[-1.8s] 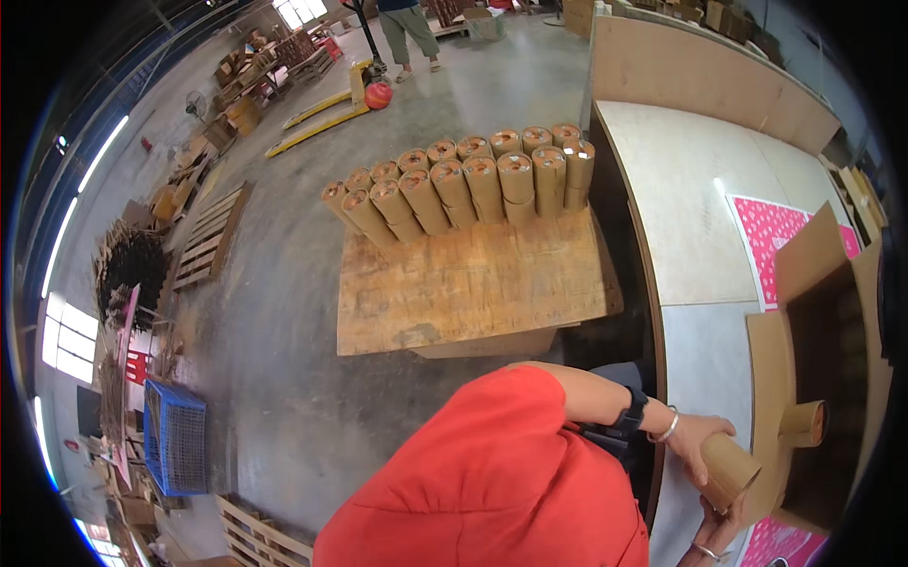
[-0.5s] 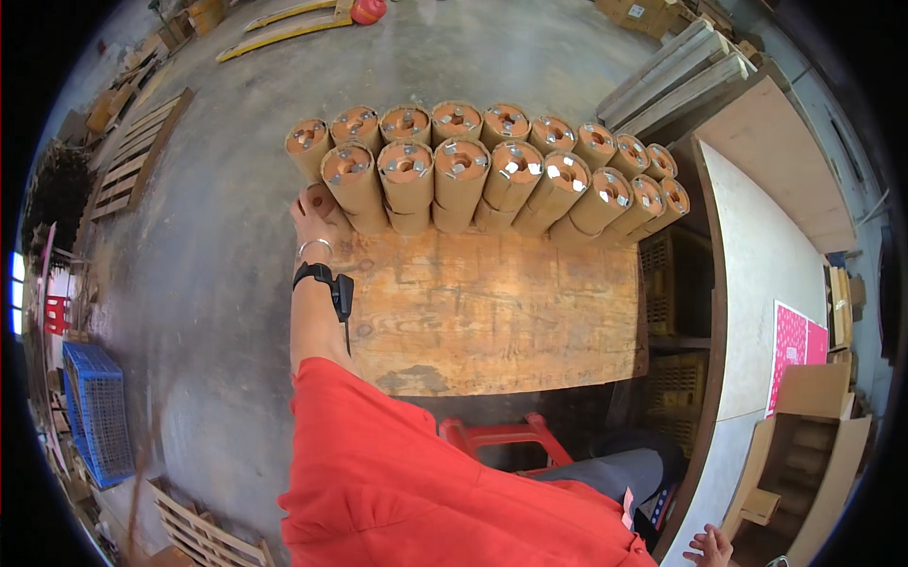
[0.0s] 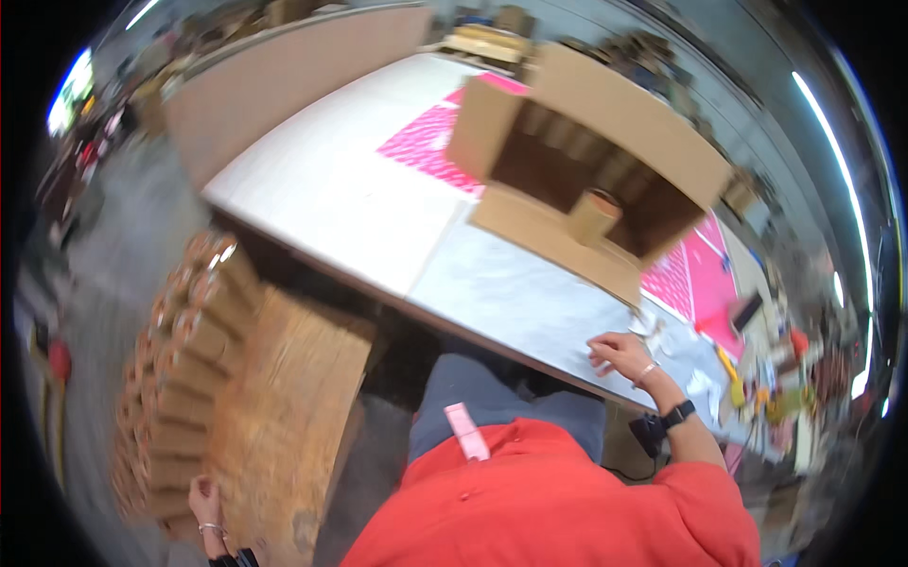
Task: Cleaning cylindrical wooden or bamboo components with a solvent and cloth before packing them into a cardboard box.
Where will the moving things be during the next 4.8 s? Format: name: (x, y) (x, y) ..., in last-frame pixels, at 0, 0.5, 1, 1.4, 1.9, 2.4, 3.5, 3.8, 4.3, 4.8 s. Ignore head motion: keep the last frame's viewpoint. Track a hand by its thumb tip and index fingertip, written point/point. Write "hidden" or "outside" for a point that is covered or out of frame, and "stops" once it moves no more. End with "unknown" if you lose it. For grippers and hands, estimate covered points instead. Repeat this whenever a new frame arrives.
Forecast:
wooden cylinder with metal brackets: (597, 211) (597, 211) (594, 225) (618, 317) (599, 308) (624, 302) (593, 319) (589, 323) (581, 325) (595, 315)
brown cardboard sleeve: (593, 218) (593, 218) (599, 232) (611, 302) (612, 286) (642, 282) (628, 238) (599, 256) stops
stained beige cloth: (648, 329) (648, 329) (648, 329) (648, 329) (648, 329) (648, 329) (643, 325) (642, 324) (617, 290) (612, 301)
left hand: (209, 480)/(202, 477) (564, 245)/(568, 213) (600, 234)/(591, 203) (600, 280)/(600, 305) (592, 287)/(565, 296) (612, 285)/(595, 288) (593, 351)/(586, 296) (586, 352)/(582, 301) stops
right hand: (594, 345)/(588, 346) (621, 382)/(613, 380) (623, 386)/(616, 381) (640, 326)/(631, 323) (615, 315)/(617, 307) (636, 310)/(639, 287) (632, 264)/(630, 264) (635, 337)/(646, 321) (607, 313)/(611, 292) (604, 324)/(610, 304)

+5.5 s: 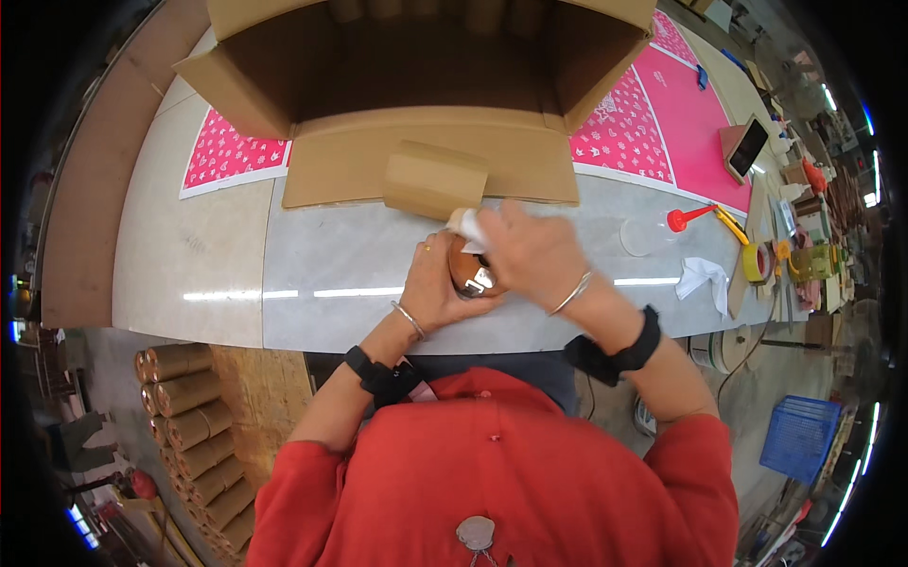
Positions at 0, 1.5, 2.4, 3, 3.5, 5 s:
wooden cylinder with metal brackets: (475, 266) (491, 264) (493, 260) (508, 244) (506, 247) (501, 248)
stained beige cloth: (468, 228) (568, 295) (537, 248) (487, 286) (547, 238) (506, 270)
left hand: (495, 299)/(463, 233) (494, 312)/(470, 229) (482, 303)/(442, 230) (499, 294)/(463, 237) (505, 292)/(467, 234) (500, 293)/(480, 235)
right hand: (505, 237)/(505, 220) (575, 281)/(562, 268) (553, 236)/(552, 213) (499, 286)/(497, 259) (533, 246)/(539, 220) (524, 243)/(528, 224)

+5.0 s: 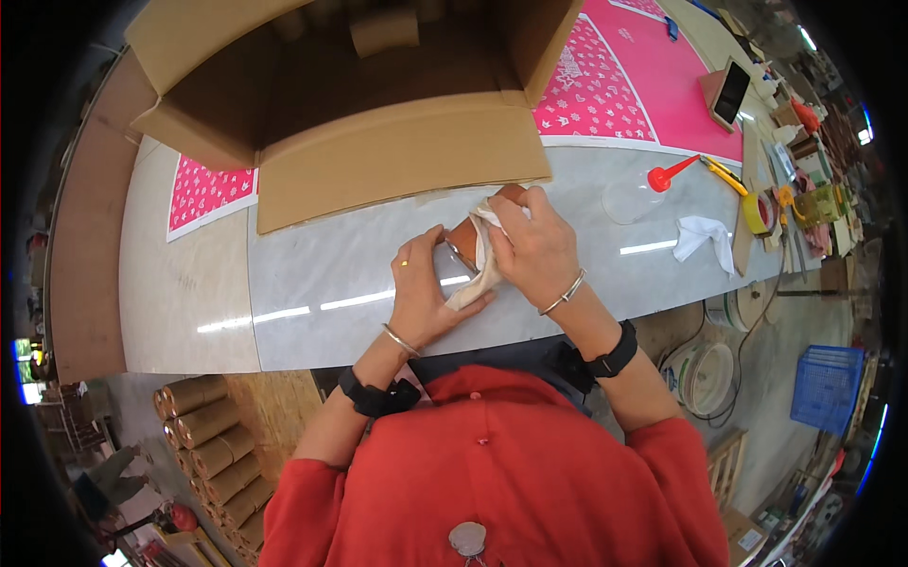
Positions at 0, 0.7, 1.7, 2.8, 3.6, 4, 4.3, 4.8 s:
wooden cylinder with metal brackets: (475, 235) (499, 245) (497, 262) (509, 270) (514, 264) (488, 268) (498, 264) (506, 249)
stained beige cloth: (482, 258) (514, 231) (508, 282) (544, 263) (589, 238) (521, 270) (499, 283) (461, 288)
left hand: (482, 282)/(451, 226) (507, 289)/(475, 223) (493, 303)/(488, 237) (498, 317)/(477, 247) (515, 314)/(498, 226) (504, 318)/(480, 223) (508, 318)/(487, 233) (510, 310)/(490, 231)
right hand: (495, 227)/(495, 207) (525, 224)/(522, 200) (507, 253)/(506, 239) (546, 233)/(552, 218) (607, 224)/(595, 209) (521, 284)/(522, 233) (503, 300)/(492, 264) (487, 286)/(480, 270)

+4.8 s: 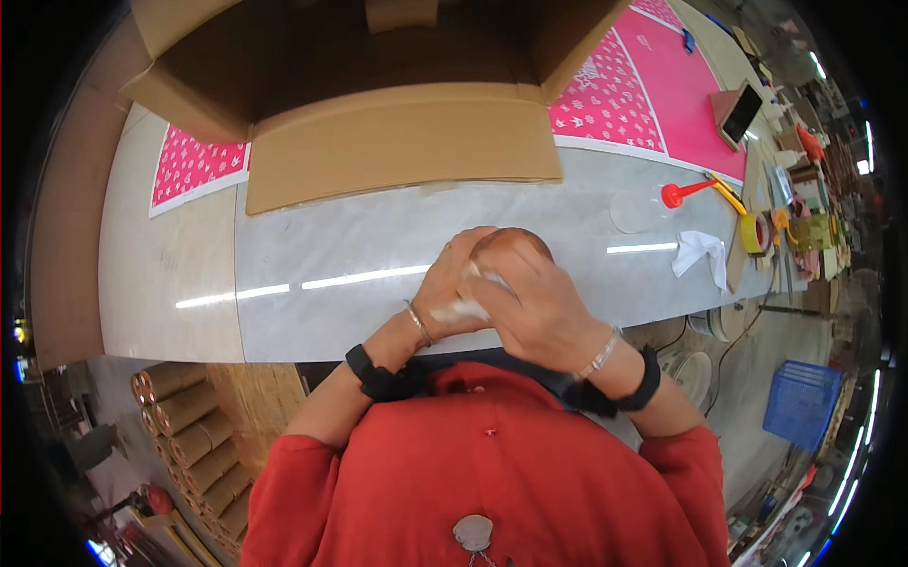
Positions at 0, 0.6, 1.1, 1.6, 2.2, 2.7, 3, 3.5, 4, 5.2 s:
wooden cylinder with metal brackets: (511, 252) (500, 276) (505, 272) (503, 270) (504, 269) (510, 268) (502, 269) (485, 271) (494, 223) (549, 259)
brown cardboard sleeve: (402, 14) (402, 14) (402, 14) (402, 14) (402, 14) (402, 14) (402, 14) (402, 14) (402, 14) (372, 84)
stained beige cloth: (471, 295) (492, 240) (525, 235) (529, 238) (526, 280) (553, 232) (573, 199) (585, 207) stops
left hand: (508, 313)/(496, 232) (511, 313)/(499, 237) (512, 311)/(489, 231) (512, 312)/(489, 231) (510, 312)/(489, 227) (513, 310)/(491, 226) (511, 313)/(488, 231) (508, 311)/(490, 235) (521, 308)/(489, 177) (316, 87)/(323, 87)
right hand: (494, 293)/(490, 276) (511, 250)/(501, 232) (534, 254)/(523, 234) (541, 252)/(531, 234) (534, 290)/(525, 277) (555, 242)/(557, 225) (584, 214)/(592, 185) (471, 279)/(474, 239) (551, 225)/(498, 221) (578, 269)/(565, 221)

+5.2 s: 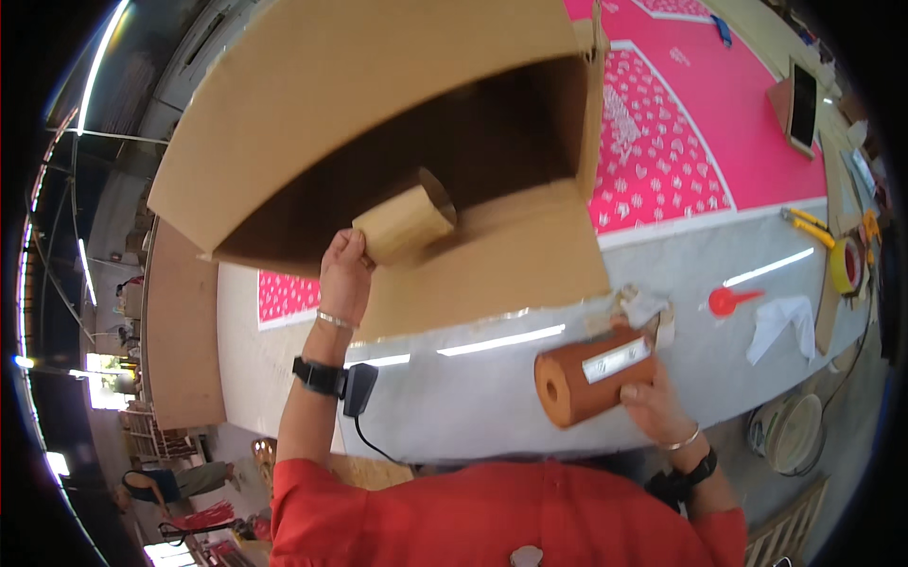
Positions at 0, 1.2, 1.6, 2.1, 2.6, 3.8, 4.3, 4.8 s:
wooden cylinder with metal brackets: (593, 377) (530, 400) (528, 396) stops
brown cardboard sleeve: (404, 223) (440, 409) (441, 409) stops
left hand: (357, 235)/(364, 233) (395, 393)/(405, 391) (393, 392)/(411, 387) (418, 400)/(432, 378) (416, 395)/(430, 374) (416, 410)/(438, 375) (397, 390)/(438, 372) (400, 377)/(439, 367)
right hand: (617, 391)/(617, 325) (535, 433)/(564, 343) (530, 426)/(559, 344) (528, 422)/(558, 341) (526, 423)/(561, 343) (518, 408)/(555, 336) (524, 399)/(559, 342) (521, 399)/(558, 353)

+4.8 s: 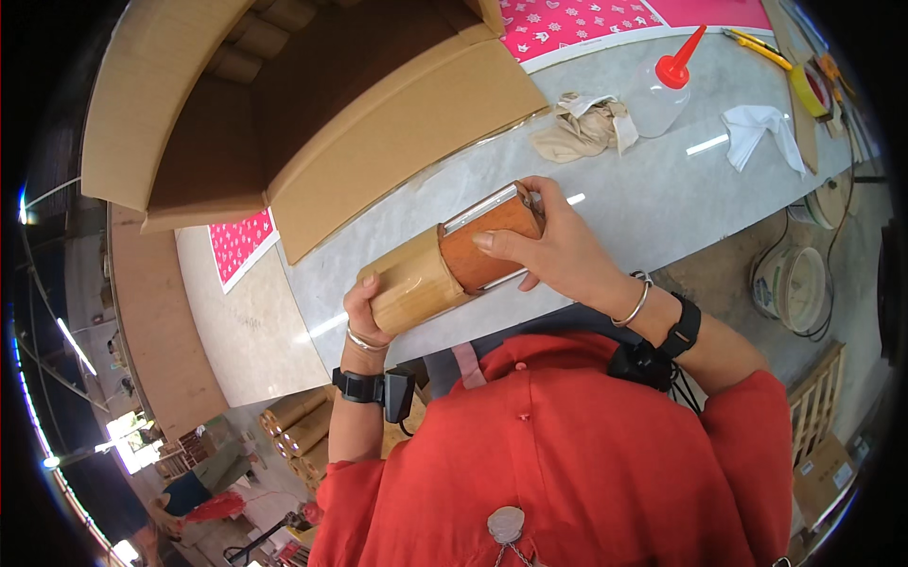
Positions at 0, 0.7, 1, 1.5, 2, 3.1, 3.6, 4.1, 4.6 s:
wooden cylinder with metal brackets: (490, 238) (490, 226) (487, 230) (481, 230) (520, 195) (407, 251) (411, 252) (406, 248) (402, 242)
brown cardboard sleeve: (411, 281) (403, 256) (392, 259) (386, 256) (401, 244) (418, 249) stops
left hand: (357, 269)/(400, 251) (408, 298)/(405, 284) (388, 294)/(391, 273) (380, 292)/(381, 268) (423, 289)/(398, 280) (447, 283)/(418, 265) (432, 282)/(415, 273) (423, 280)/(409, 270) (438, 283)/(421, 281)
right hand: (485, 238)/(520, 194) (483, 213)/(520, 188) (489, 203)/(520, 201) (488, 216)/(510, 191) (528, 198)/(551, 123) (443, 279)/(362, 163) (451, 282)/(363, 171) (445, 281)/(360, 168) (431, 265)/(352, 157)

